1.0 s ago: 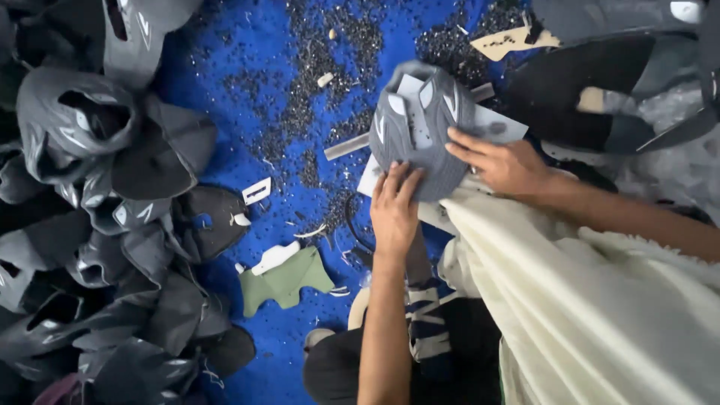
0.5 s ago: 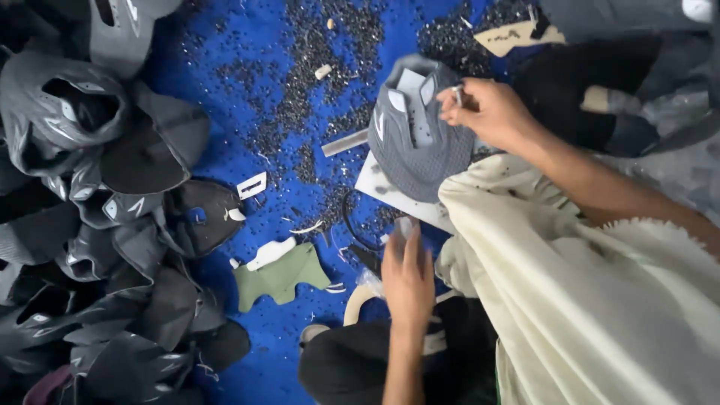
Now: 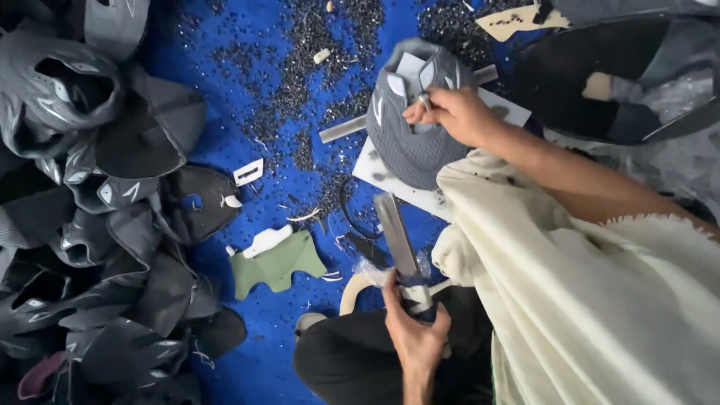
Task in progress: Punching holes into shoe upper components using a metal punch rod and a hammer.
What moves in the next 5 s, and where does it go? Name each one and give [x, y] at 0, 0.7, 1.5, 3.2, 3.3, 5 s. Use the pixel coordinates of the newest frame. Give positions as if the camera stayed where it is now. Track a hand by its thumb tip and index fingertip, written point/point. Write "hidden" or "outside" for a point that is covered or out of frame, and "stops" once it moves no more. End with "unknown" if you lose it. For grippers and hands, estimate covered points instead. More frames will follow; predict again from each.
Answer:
metal punch rod: [425, 102] [437, 83] [429, 78] [403, 81] [396, 106] [404, 67]
flat metal bar hammer with wrapped handle: [404, 254] [378, 217] [289, 263] [344, 214] [269, 288] [251, 273]
left hand: [440, 303]/[394, 269] [429, 249]/[403, 240] [421, 251]/[389, 250] [411, 242]/[382, 240] [401, 269]/[367, 265] [407, 240]/[373, 239]
right hand: [424, 115]/[416, 112] [429, 80]/[425, 90] [421, 73]/[415, 80] [400, 85]/[394, 89] [391, 112]/[386, 116] [397, 67]/[395, 71]

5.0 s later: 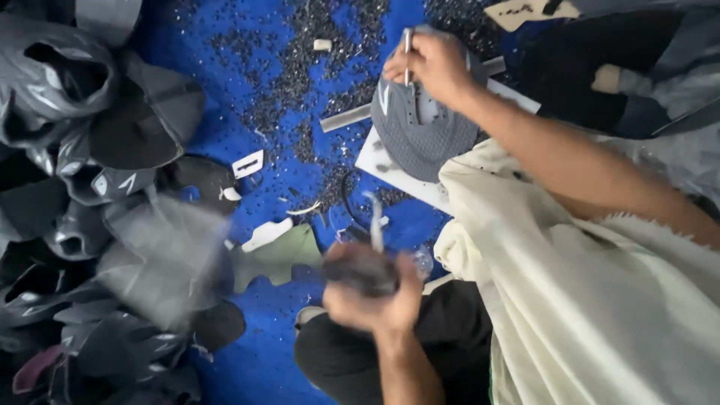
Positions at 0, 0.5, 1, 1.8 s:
gray mesh shoe upper: [429, 107] [429, 107] [429, 107] [112, 28]
metal punch rod: [407, 57] [410, 39] [410, 48] hidden
flat metal bar hammer with wrapped handle: [253, 268] [358, 175] [382, 151] [421, 273]
left hand: [411, 234]/[377, 234] [416, 214]/[388, 214] [420, 200]/[394, 185] [235, 141]/[214, 142]
right hand: [400, 57]/[398, 62] [402, 33]/[402, 44] [403, 56]/[401, 66] [515, 45]/[509, 36]

